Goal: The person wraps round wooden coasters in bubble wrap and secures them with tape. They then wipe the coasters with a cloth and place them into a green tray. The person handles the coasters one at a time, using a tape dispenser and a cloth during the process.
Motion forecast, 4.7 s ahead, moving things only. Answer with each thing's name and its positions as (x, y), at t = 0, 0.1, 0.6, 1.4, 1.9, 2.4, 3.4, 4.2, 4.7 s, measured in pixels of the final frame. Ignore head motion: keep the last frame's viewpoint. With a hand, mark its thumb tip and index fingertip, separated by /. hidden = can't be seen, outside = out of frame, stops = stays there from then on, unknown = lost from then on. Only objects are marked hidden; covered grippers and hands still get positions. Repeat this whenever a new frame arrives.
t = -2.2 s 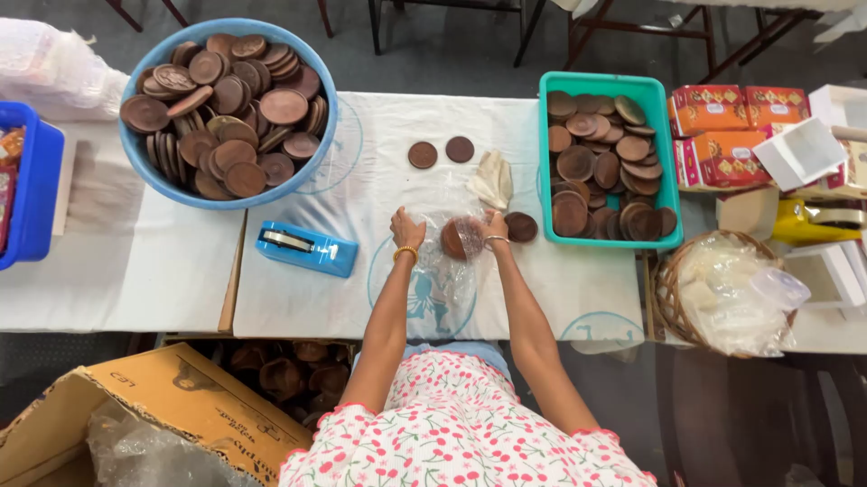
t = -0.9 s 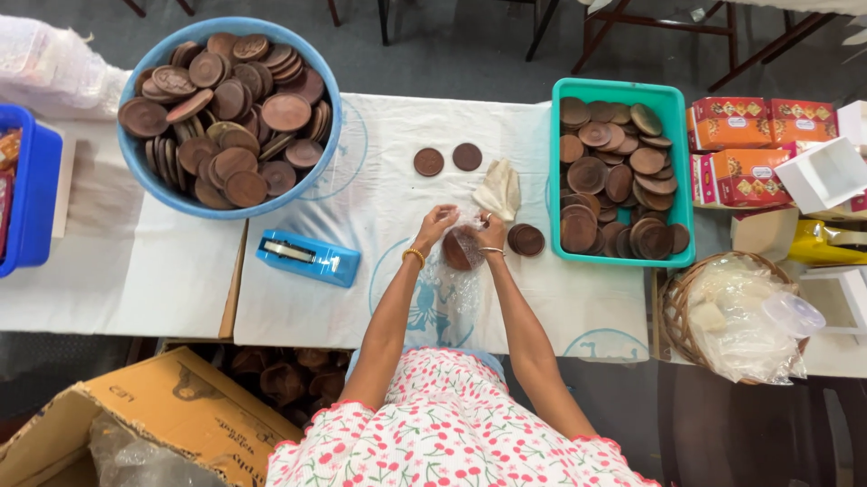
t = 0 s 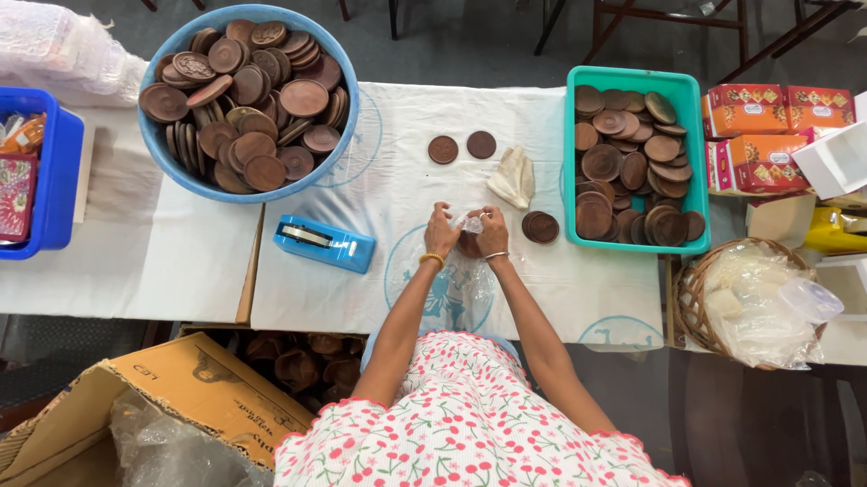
left hand: (461, 220)/(453, 208) (459, 225)/(444, 216) (463, 217)/(463, 219) (456, 208)/(451, 209) (465, 222)/(465, 213) (468, 240)/(471, 222) (462, 236)/(464, 222) (466, 221)/(461, 219) (457, 219)/(462, 220)
right hand: (481, 224)/(473, 214) (484, 225)/(473, 215) (479, 223)/(474, 209) (474, 219)/(490, 183) (470, 220)/(468, 201) (468, 221)/(474, 194) (474, 231)/(468, 214) (472, 238)/(471, 219) (461, 254)/(470, 226)

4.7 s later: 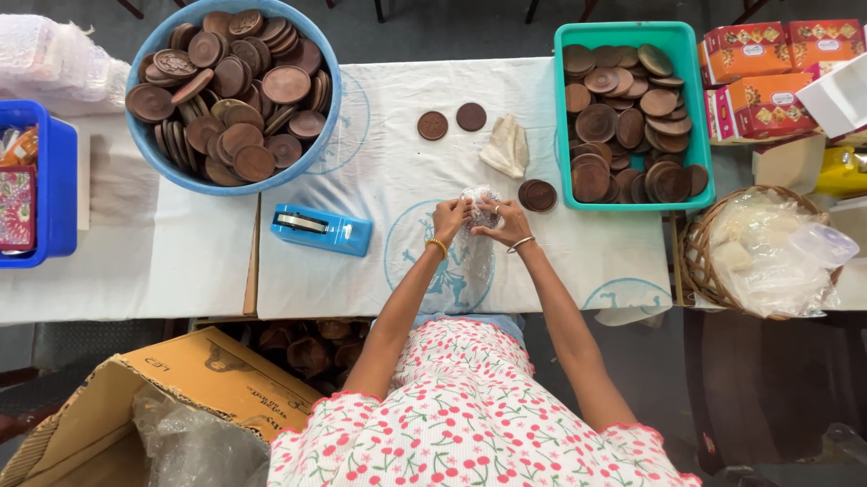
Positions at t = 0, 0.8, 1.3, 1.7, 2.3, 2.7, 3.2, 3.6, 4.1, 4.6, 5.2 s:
clear bubble wrap sheet: (480, 230) (483, 237) (486, 234) (484, 235) (499, 218) (503, 226) (501, 219) (500, 219) (490, 233) stops
left hand: (465, 198)/(470, 200) (478, 209)/(487, 201) (484, 216)/(497, 199) (494, 221)/(495, 199) (501, 220)/(503, 194) (502, 224)/(506, 198) (501, 222)/(505, 196) (499, 221)/(503, 195) (496, 225)/(501, 201) (498, 226)/(498, 201) (498, 231)/(501, 201)
right hand: (471, 234)/(478, 204) (493, 205)/(511, 199) (498, 205)/(516, 199) (510, 174)/(516, 169) (357, 205)/(360, 208) (357, 229)/(366, 225) (361, 222)/(376, 222) (385, 225)/(397, 222) (469, 169)/(472, 177) (495, 208)/(500, 200) (504, 213)/(520, 200)

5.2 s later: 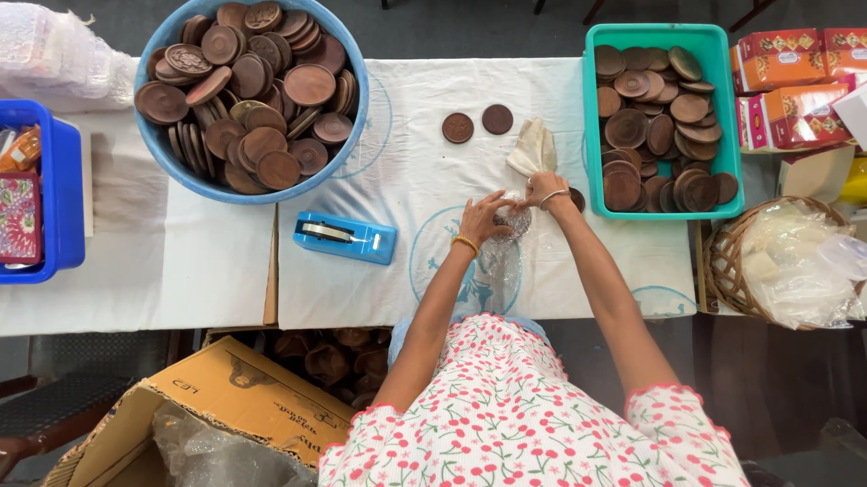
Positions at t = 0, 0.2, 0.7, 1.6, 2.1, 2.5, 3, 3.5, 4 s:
clear bubble wrap sheet: (505, 238) (506, 238) (504, 238) (505, 235) (506, 227) (506, 218) (510, 213) (508, 211) (497, 219)
left hand: (512, 233)/(515, 202) (511, 233)/(514, 203) (510, 233)/(511, 204) (508, 229)/(509, 201) (508, 229)/(507, 202) (504, 228)/(504, 203) (503, 225)/(508, 200) (502, 225)/(506, 204) (497, 238)/(486, 206)
right hand: (516, 214)/(532, 200) (516, 211)/(531, 195) (522, 201)/(531, 188) (528, 197)/(544, 193) (506, 266)/(523, 261) (514, 220)/(515, 221) (509, 233)/(512, 207) (506, 216)/(516, 212) (509, 211)/(517, 212)

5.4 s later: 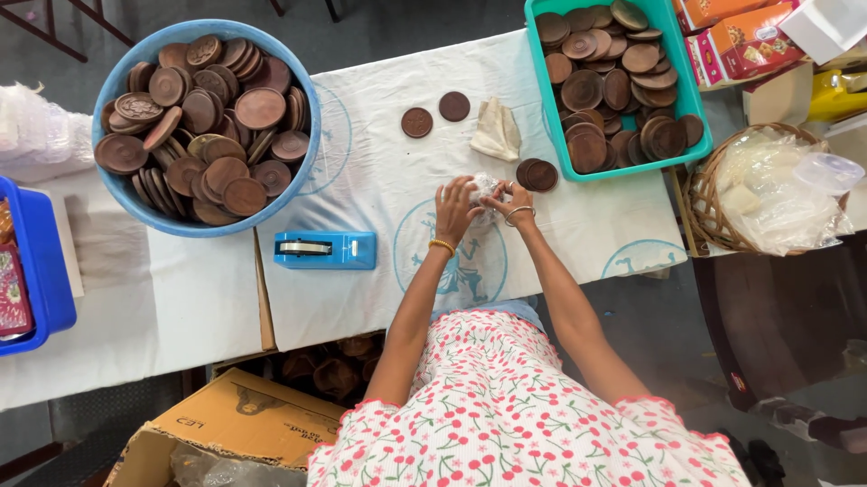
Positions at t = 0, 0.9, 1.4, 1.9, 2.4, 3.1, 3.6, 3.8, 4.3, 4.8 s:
left hand: (483, 210)/(476, 185) (484, 208)/(492, 188) (487, 202)/(495, 179) (488, 202)/(495, 178) (487, 200)/(493, 176) (484, 202)/(483, 184) (488, 209)/(494, 188) stops
right hand: (481, 200)/(498, 198) (476, 180)/(486, 151) (347, 233)/(349, 229) (342, 232)/(353, 231) (374, 235)/(388, 234) (428, 190)/(423, 184) (495, 204)/(497, 193) (494, 205)/(502, 195) (499, 201)/(512, 190) (500, 189)/(512, 182)

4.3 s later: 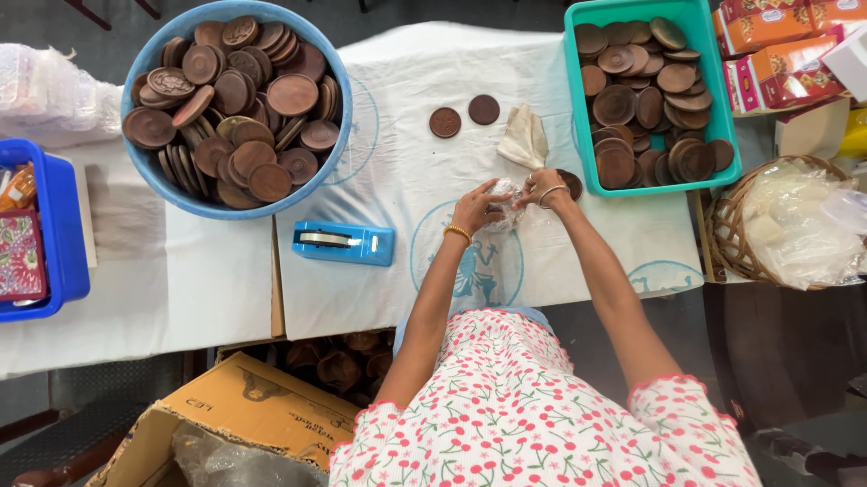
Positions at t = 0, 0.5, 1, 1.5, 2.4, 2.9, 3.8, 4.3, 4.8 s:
stack of round wooden coasters: (501, 207) (500, 210) (501, 211) (500, 207) (497, 201) (498, 197) (486, 211) (482, 204) (479, 208)
clear bubble wrap sheet: (501, 207) (500, 210) (502, 211) (503, 207) (500, 200) (501, 196) (486, 213) (482, 204) (479, 208)
left hand: (502, 219)/(512, 196) (501, 221)/(511, 198) (504, 223)/(513, 198) (506, 198)/(502, 165) (501, 192)/(493, 169) (501, 192)/(495, 169) (484, 188)/(490, 189) (485, 206)/(484, 198) (477, 207)/(464, 200)
right hand: (514, 210)/(528, 200) (517, 198)/(530, 192) (530, 193)/(544, 179) (552, 175)/(566, 166) (354, 227)/(363, 223) (388, 233)/(401, 235) (490, 198)/(491, 195) (491, 207)/(499, 199) (482, 207)/(492, 202)

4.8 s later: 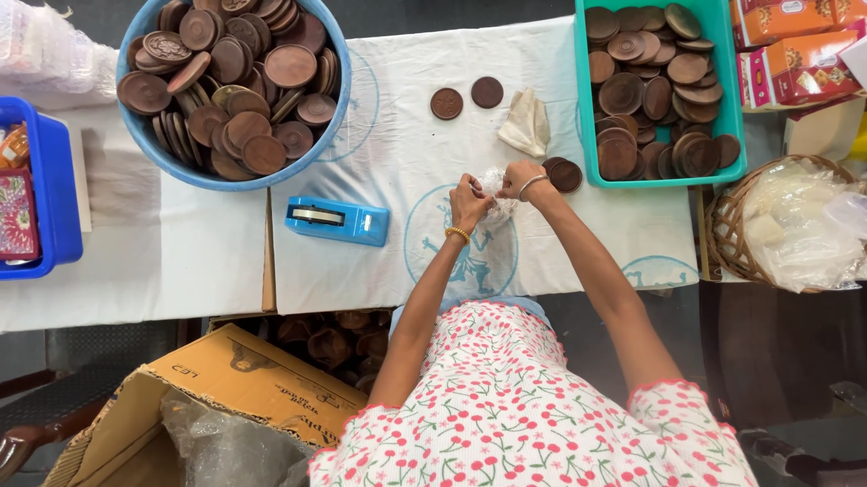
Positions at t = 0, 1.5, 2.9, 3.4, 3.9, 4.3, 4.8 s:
stack of round wooden coasters: (493, 198) (499, 193) (488, 185) (497, 156) (542, 47) (536, 60) (534, 60)
clear bubble wrap sheet: (493, 198) (499, 192) (488, 185) (497, 156) (542, 47) (536, 60) (534, 60)
left hand: (491, 197)/(478, 189) (492, 196)/(466, 191) (484, 184)/(484, 160) (465, 164)/(462, 148) (460, 212)/(463, 216) stops
right hand: (496, 197)/(507, 192) (519, 172)/(521, 178) (528, 203)/(542, 189) (507, 172)/(505, 167) (550, 57)/(551, 59) (543, 66)/(549, 69) (545, 62)/(563, 63)

